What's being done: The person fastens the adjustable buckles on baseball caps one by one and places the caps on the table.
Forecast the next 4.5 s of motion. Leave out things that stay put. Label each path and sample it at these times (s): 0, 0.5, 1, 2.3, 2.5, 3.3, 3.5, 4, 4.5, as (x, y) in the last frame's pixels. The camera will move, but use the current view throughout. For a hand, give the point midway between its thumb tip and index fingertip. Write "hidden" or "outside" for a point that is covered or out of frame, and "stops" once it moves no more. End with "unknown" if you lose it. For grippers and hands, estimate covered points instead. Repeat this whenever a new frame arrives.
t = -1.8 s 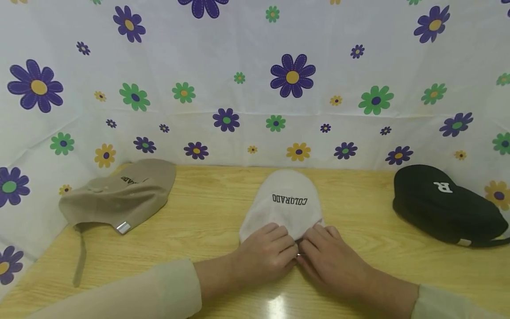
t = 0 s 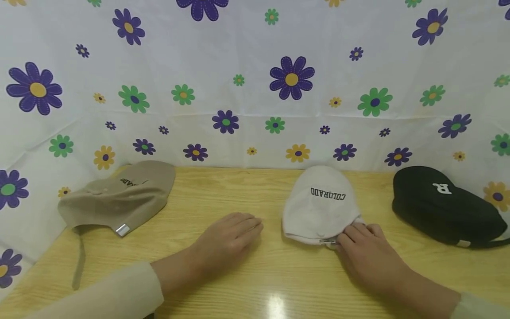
white Colorado baseball cap: (321, 206) (342, 204) (357, 204) (360, 203) stops
khaki Colorado baseball cap: (121, 197) (121, 197) (121, 197) (120, 197) (120, 196) (128, 200) (133, 202) (151, 206) (168, 210)
left hand: (251, 229) (222, 223) (178, 224) (134, 223) (136, 224) (147, 226) (152, 228) (170, 233) (189, 238)
right hand: (325, 243) (344, 241) (358, 239) (367, 238) (365, 237) (349, 247) (345, 249) (335, 252) (325, 253)

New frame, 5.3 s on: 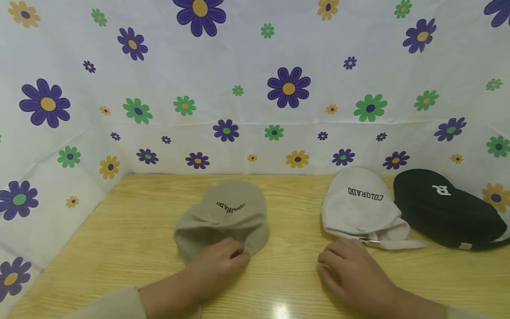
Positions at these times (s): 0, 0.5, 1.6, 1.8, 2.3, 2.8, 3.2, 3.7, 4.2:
khaki Colorado baseball cap: (224, 222) (257, 226) (264, 228) (264, 229) (264, 230) (266, 229) (266, 229) (268, 226) (269, 226)
left hand: (239, 251) (268, 260) (234, 269) (235, 270) (250, 303) (261, 301) (264, 295) (261, 306) (264, 290)
right hand: (307, 258) (295, 258) (270, 261) (268, 264) (268, 269) (269, 273) (273, 266) (279, 257) (279, 255)

